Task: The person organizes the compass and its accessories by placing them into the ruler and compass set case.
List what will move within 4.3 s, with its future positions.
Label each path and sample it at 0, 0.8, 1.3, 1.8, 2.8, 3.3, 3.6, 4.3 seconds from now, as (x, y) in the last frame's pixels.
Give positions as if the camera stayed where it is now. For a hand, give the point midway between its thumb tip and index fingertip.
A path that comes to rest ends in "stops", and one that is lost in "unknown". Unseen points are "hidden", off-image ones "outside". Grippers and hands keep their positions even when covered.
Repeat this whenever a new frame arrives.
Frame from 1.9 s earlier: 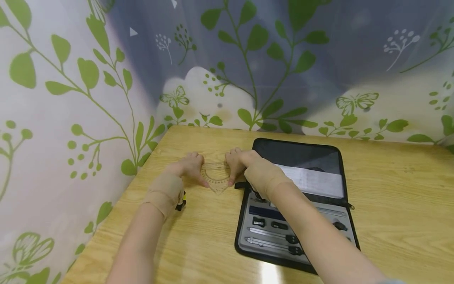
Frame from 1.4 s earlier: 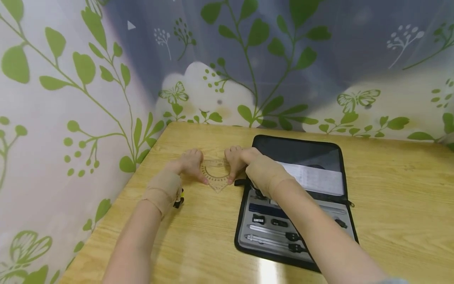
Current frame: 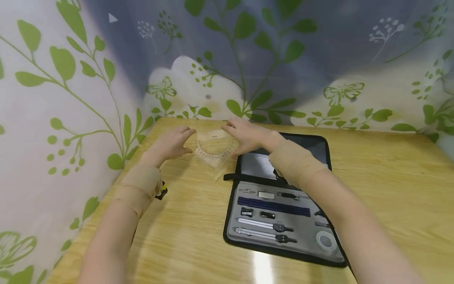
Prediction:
clear plastic set square with protractor: (214, 148) (284, 141) (300, 130) (302, 133) (297, 149) (295, 152) (295, 152) (300, 147)
left hand: (196, 142) (246, 126) (257, 116) (259, 121) (255, 140) (257, 143) (257, 144) (244, 128)
right hand: (226, 142) (283, 133) (297, 127) (299, 130) (297, 145) (298, 150) (298, 150) (323, 137)

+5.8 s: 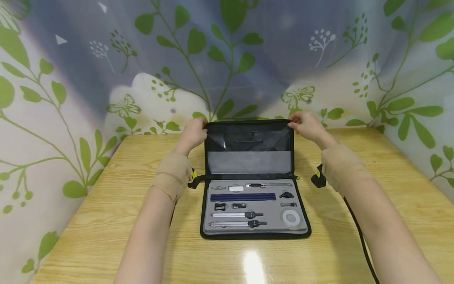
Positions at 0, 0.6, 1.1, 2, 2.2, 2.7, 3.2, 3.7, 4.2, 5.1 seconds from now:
black zippered compass set case: (253, 180) (253, 186) (254, 198) (250, 182) stops
left hand: (209, 127) (204, 147) (204, 201) (210, 191) (209, 192) (229, 190) (261, 197) (263, 198) stops
right hand: (286, 123) (297, 142) (305, 203) (294, 199) (293, 198) (293, 171) (293, 153) (289, 159) (289, 158) (296, 165)

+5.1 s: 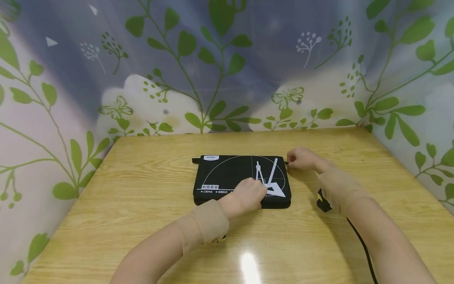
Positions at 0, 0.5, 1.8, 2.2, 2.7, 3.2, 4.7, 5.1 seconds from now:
right hand: (287, 164) (288, 166) (286, 167) (286, 169) (286, 171) (288, 176) (293, 191) (294, 197)

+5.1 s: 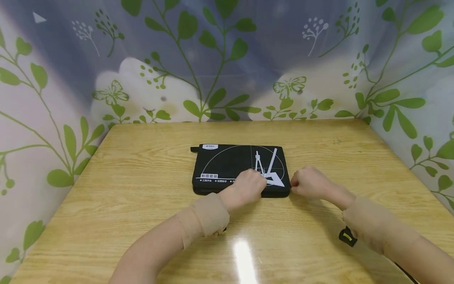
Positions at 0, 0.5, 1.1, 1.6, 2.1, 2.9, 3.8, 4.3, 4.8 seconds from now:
left hand: (255, 186) (255, 186) (256, 186) (257, 187) (256, 190) (268, 193) (249, 203) stops
right hand: (293, 186) (290, 192) (284, 197) (288, 193) (292, 176) (284, 153) (280, 147) (278, 148) (279, 151)

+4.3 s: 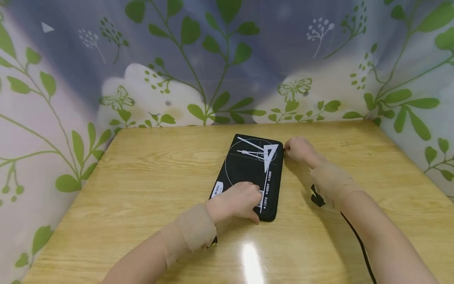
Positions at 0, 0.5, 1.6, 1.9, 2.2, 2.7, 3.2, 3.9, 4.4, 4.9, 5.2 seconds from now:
right hand: (284, 151) (285, 155) (284, 161) (282, 161) (283, 161) (283, 162) (282, 164) (281, 170) (280, 176) (279, 187) (278, 189)

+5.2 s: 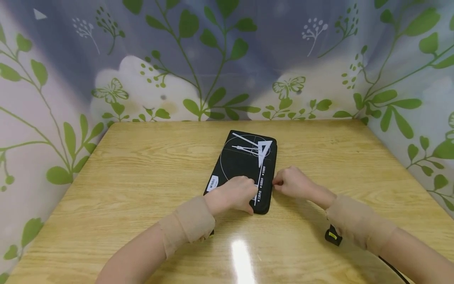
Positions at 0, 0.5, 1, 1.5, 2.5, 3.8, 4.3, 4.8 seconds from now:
black zippered compass set case: (242, 170) (241, 170) (242, 170) (242, 170) (242, 166) (240, 156) stops
left hand: (249, 203) (250, 203) (250, 202) (250, 202) (258, 198) (255, 185) stops
right hand: (272, 184) (271, 187) (272, 190) (273, 193) (274, 191) (278, 165) (282, 171) (284, 176)

